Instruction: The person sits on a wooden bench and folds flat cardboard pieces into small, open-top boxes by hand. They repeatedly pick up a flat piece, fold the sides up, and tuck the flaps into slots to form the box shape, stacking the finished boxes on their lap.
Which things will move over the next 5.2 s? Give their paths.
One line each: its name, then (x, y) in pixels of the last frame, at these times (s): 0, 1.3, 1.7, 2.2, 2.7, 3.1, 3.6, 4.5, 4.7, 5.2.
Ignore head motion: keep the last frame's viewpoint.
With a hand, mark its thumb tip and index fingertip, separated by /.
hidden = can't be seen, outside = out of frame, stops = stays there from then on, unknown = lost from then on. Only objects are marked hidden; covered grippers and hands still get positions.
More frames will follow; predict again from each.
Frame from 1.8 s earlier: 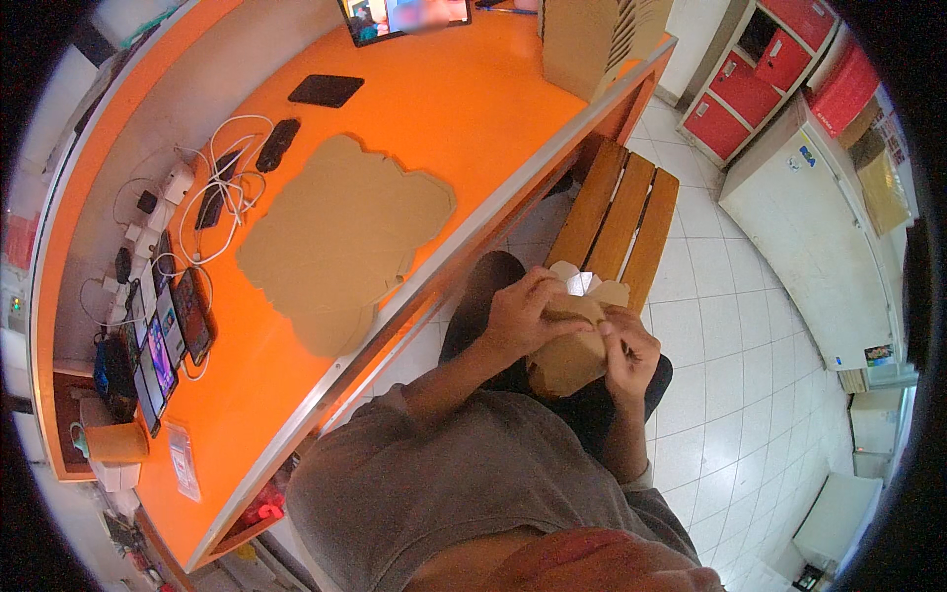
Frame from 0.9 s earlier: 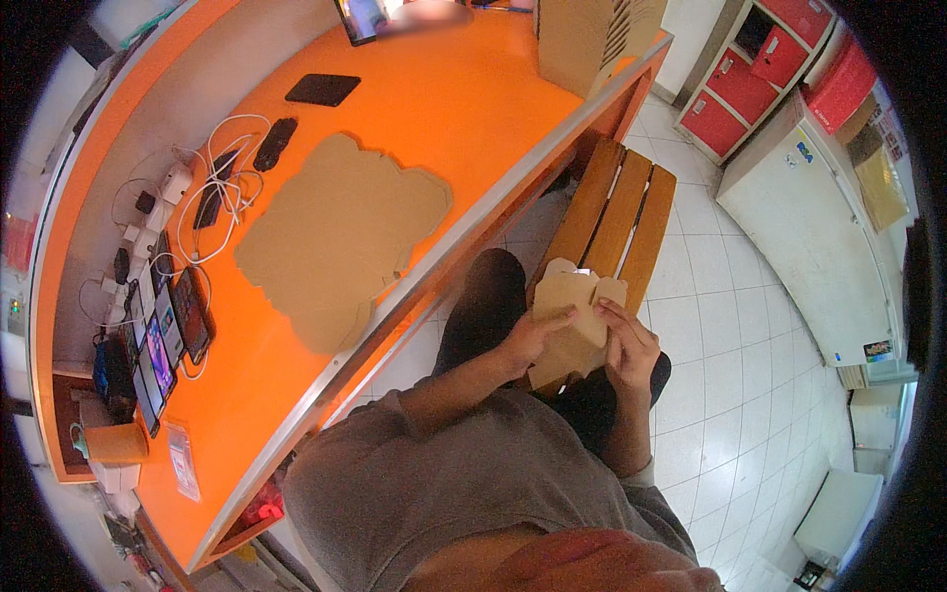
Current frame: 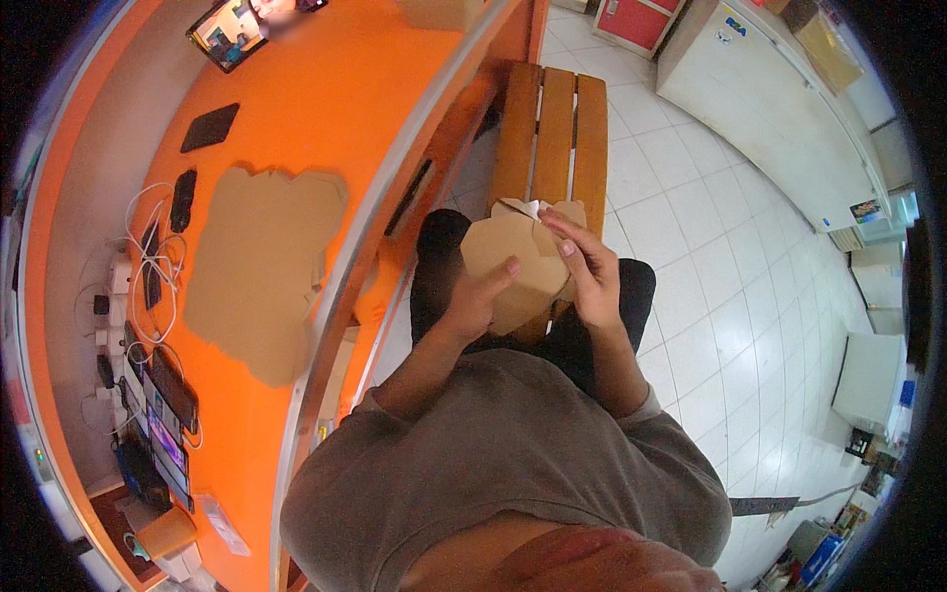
brown cardboard takeout box: (518, 266) (540, 273) (528, 255) (527, 268) (537, 260) (583, 248) (617, 254) (634, 227) (633, 287) hidden
stack of nested cardboard boxes: (441, 12) (441, 12) (441, 12) (441, 12) (441, 12) (441, 12) outside (557, 239) (573, 270) (541, 225)
left hand: (511, 262)/(510, 239) (527, 269)/(519, 260) (493, 241)/(525, 229) (515, 266)/(529, 240) (521, 240)/(542, 228) (574, 186)/(559, 161) outside (516, 300)/(524, 195) (522, 295)/(540, 214) (528, 276)/(497, 198)
right hand: (561, 244)/(550, 222) (564, 248)/(559, 246) (555, 277)/(567, 272) (550, 295)/(561, 239) (551, 295)/(570, 218) (602, 275)/(625, 203) (649, 292)/(675, 219) (690, 295)/(723, 219) (634, 288)/(622, 272) (610, 241)/(635, 198)

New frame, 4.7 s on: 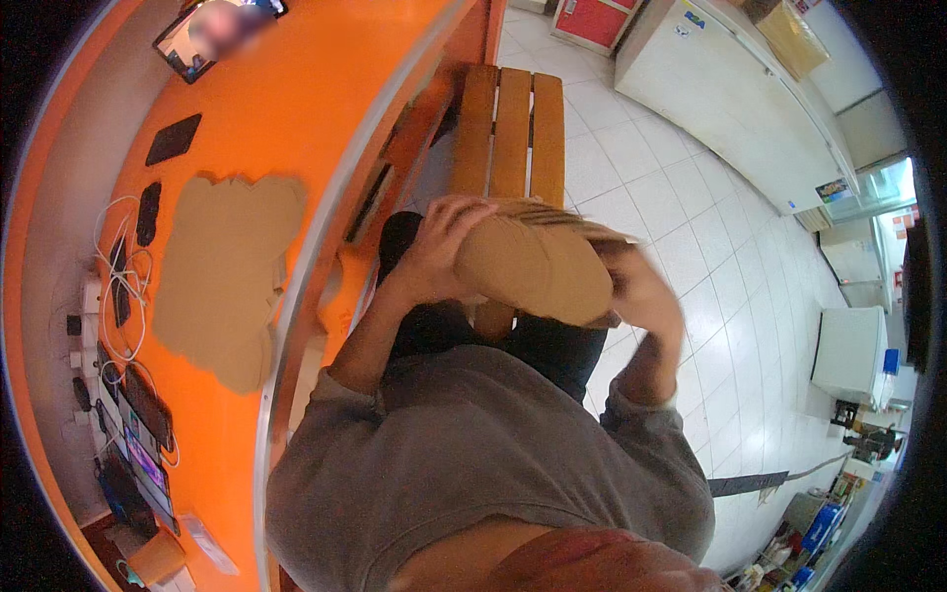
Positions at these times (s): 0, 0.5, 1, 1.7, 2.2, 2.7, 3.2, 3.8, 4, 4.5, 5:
stack of nested cardboard boxes: (533, 262) (500, 220) (522, 120) (512, 137) stops
brown foldable cardboard box blank: (483, 272) (483, 272) (483, 272) (484, 241) (494, 256) (417, 264) (432, 232) (404, 288) (435, 255) (438, 269) (396, 285)
left hand: (485, 291)/(498, 209) (490, 272)/(456, 197) (491, 236)/(454, 175) (469, 211)/(461, 201) (473, 240)/(484, 223) (433, 257)/(481, 240) (460, 256)/(483, 240) (496, 260)/(481, 241) (495, 334)/(492, 294) (510, 295)/(516, 271) (475, 259)/(487, 248)
right hand: (596, 276)/(583, 262) (570, 231)/(592, 188) (508, 151)/(569, 118) (566, 261)/(589, 242) (569, 243)/(598, 215) (495, 260)/(498, 237) (478, 261)/(475, 245) (523, 259)/(529, 258) (548, 246)/(546, 249) (542, 251)/(553, 258) (531, 249)/(517, 235)

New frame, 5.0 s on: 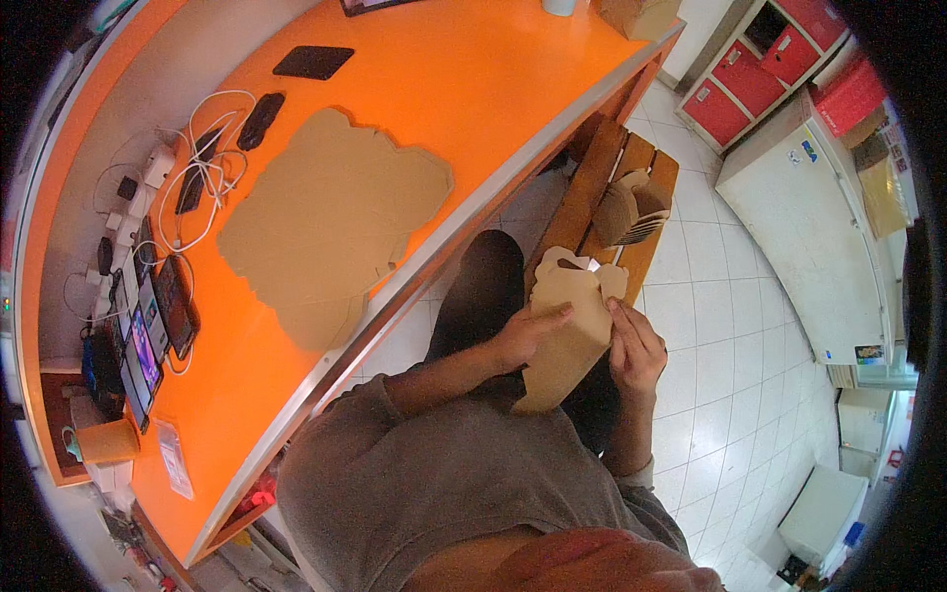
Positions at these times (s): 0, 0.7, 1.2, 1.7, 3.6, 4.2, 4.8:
brown foldable cardboard box blank: (570, 329) (576, 324) (578, 317) (584, 322) (581, 277) (580, 298) (578, 318)
left hand: (567, 308)/(577, 301) (576, 305)/(589, 300) (576, 311)/(587, 303) (592, 330)/(586, 308) (577, 295)/(583, 267) (580, 301)/(595, 292) (488, 269)/(589, 277)
right hand: (621, 320)/(616, 303) (628, 316)/(622, 312) (631, 312)/(627, 299) (631, 310)/(624, 310) (601, 320)/(617, 327) (609, 312)/(621, 274) (619, 302)/(627, 294)

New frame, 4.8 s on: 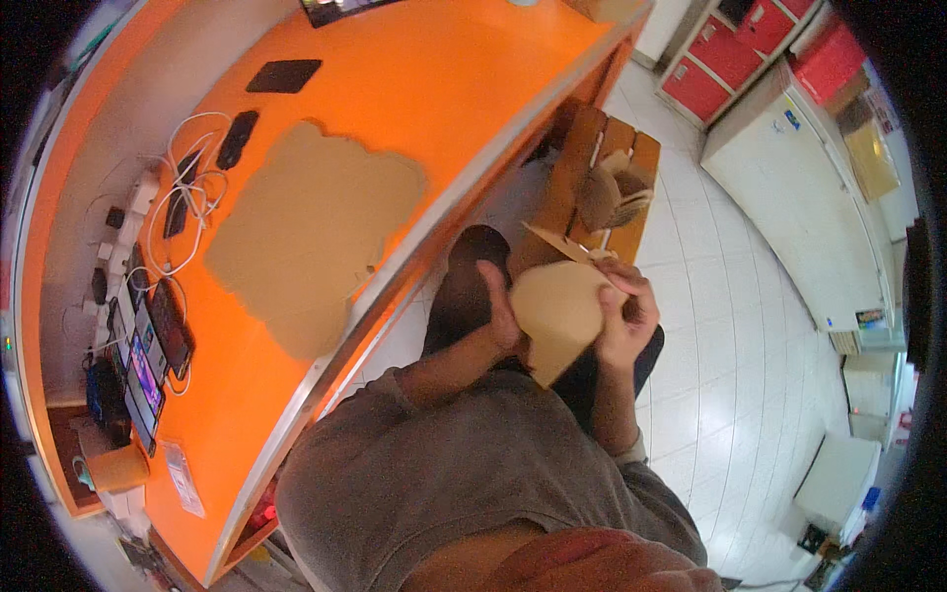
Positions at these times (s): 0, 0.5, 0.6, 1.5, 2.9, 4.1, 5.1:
brown foldable cardboard box blank: (562, 303) (575, 273) (571, 281) (561, 284) (552, 300) (557, 294) (572, 277)
left hand: (467, 264)/(571, 262) (571, 303)/(573, 280) (565, 293)/(567, 276) (561, 271)/(528, 238) (551, 271)/(557, 264) (557, 285)/(557, 256) (565, 294)/(565, 283)
right hand: (602, 284)/(610, 275) (606, 272)/(629, 257) (578, 295)/(587, 272) (602, 269)/(597, 261) (595, 287)/(596, 273) (608, 274)/(595, 263) (614, 270)/(605, 263)

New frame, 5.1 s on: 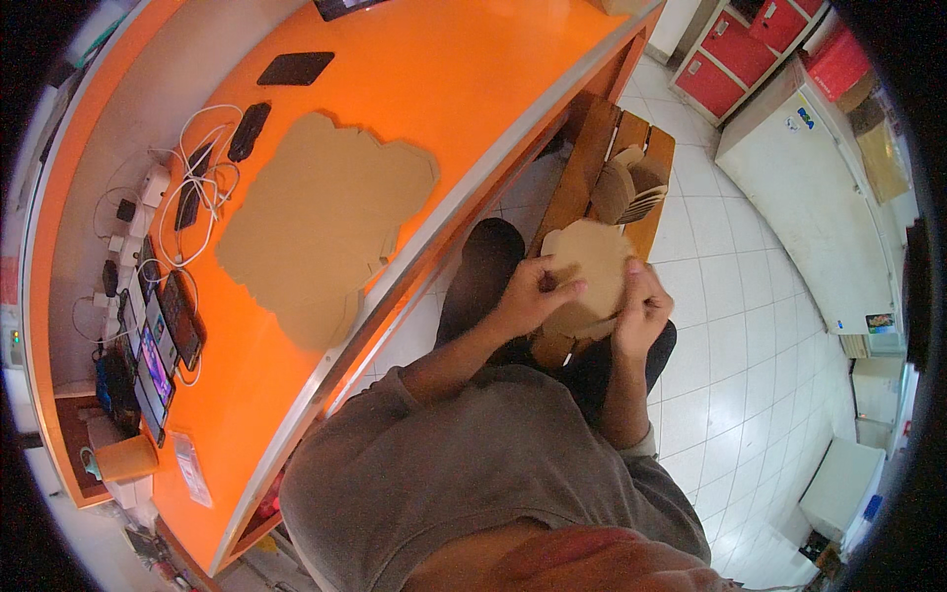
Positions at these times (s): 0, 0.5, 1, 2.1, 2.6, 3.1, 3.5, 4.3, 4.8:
brown foldable cardboard box blank: (587, 274) (573, 290) (576, 289) (565, 283) (577, 290) (583, 276) (579, 279) (659, 240) (650, 148)
left hand: (581, 291)/(580, 279) (574, 299)/(575, 281) (571, 290)/(567, 275) (564, 302)/(578, 280) (577, 310)/(588, 287) (554, 266)/(587, 261) (554, 281)/(578, 267) (595, 227)/(574, 177) (629, 218)/(606, 159)
right hand: (630, 268)/(621, 261) (578, 300)/(589, 271) (591, 293)/(595, 283) (592, 302)/(616, 312) (627, 306)/(621, 270) (619, 287)/(634, 247) (602, 298)/(629, 251) (665, 266)/(715, 221) (669, 170)/(678, 125)

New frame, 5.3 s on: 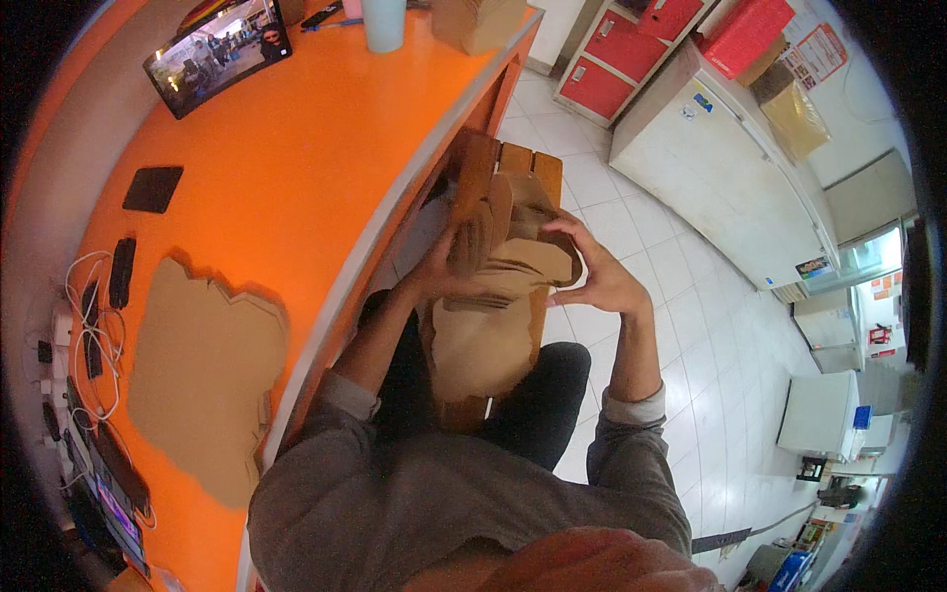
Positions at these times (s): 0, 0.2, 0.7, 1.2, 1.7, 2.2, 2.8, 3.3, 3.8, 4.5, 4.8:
stack of nested cardboard boxes: (488, 252) (488, 293) (490, 405) (517, 448) (479, 466) (467, 456) (518, 257) (500, 256) stops
brown foldable cardboard box blank: (536, 237) (554, 276) (567, 388) (557, 396) hidden hidden hidden hidden hidden hidden hidden
flat brown cardboard blank: (481, 348) (481, 348) (481, 348) (481, 348) (481, 348) (481, 348) (481, 348) (469, 351) (469, 360) (444, 412) (426, 456)
left hand: (482, 296)/(465, 217) (477, 331)/(454, 249) (481, 386)/(470, 332) (500, 422)/(499, 368) (464, 438)/(455, 360) (460, 447)/(451, 369) (452, 361)/(447, 329) (434, 365)/(432, 342) (447, 369)/(445, 345) (397, 343)/(451, 342) (409, 372)/(473, 377)
right hand: (551, 297)/(551, 222) (591, 303)/(590, 272) (530, 407)/(515, 381) (504, 419)/(491, 394) (509, 454)/(536, 365) (492, 442)/(510, 368) (525, 256)/(560, 225) (479, 362)/(482, 324) (485, 377)/(480, 367) (462, 410)/(457, 385) (462, 388)/(474, 361)

